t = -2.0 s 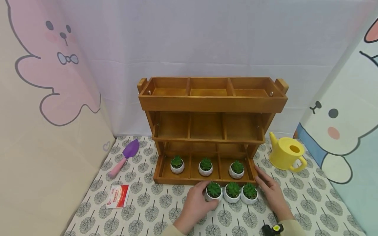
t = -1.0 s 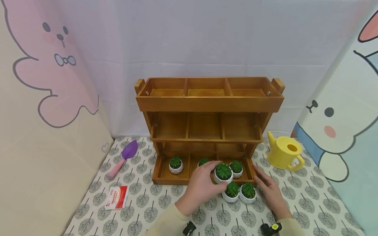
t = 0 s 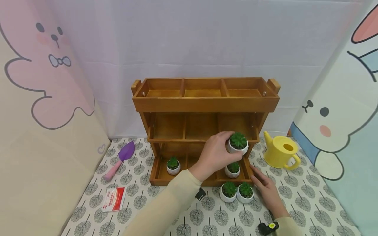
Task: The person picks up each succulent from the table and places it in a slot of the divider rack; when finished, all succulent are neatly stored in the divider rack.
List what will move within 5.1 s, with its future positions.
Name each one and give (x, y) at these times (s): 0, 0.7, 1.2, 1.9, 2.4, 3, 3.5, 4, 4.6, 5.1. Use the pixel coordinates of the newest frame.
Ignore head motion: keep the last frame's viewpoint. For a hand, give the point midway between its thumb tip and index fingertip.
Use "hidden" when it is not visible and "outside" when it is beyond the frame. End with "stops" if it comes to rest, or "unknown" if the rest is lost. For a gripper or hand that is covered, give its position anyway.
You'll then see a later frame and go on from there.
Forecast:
green succulent in white pot: (238, 143) (241, 125) (243, 127) (242, 129) (241, 130) stops
left hand: (239, 144) (241, 127) (242, 127) (241, 130) (240, 131) (233, 133) (228, 145) (228, 168) (225, 184) (226, 188)

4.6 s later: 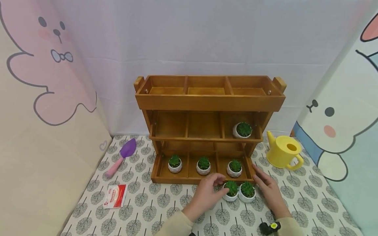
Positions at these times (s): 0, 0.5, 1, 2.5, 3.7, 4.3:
green succulent in white pot: (231, 191) (230, 191) (231, 192) (232, 195) (223, 166) (214, 143)
left hand: (227, 184) (228, 188) (231, 192) (233, 194) (224, 165) (215, 143)

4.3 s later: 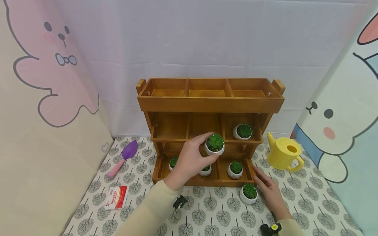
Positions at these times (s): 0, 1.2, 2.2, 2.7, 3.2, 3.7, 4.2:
green succulent in white pot: (215, 144) (208, 127) (207, 130) stops
left hand: (215, 144) (208, 128) (208, 130) (204, 130) (202, 137) (208, 154) (222, 176)

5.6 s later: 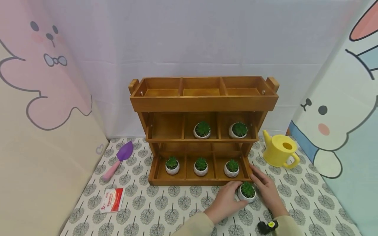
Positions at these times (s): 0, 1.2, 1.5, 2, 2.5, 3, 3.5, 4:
green succulent in white pot: (247, 192) (252, 197) (249, 196) (241, 194) (234, 188) (220, 175) (209, 166) (191, 151)
left hand: (245, 191) (254, 198) (251, 197) (243, 194) (234, 188) (222, 175) (209, 166) (192, 152)

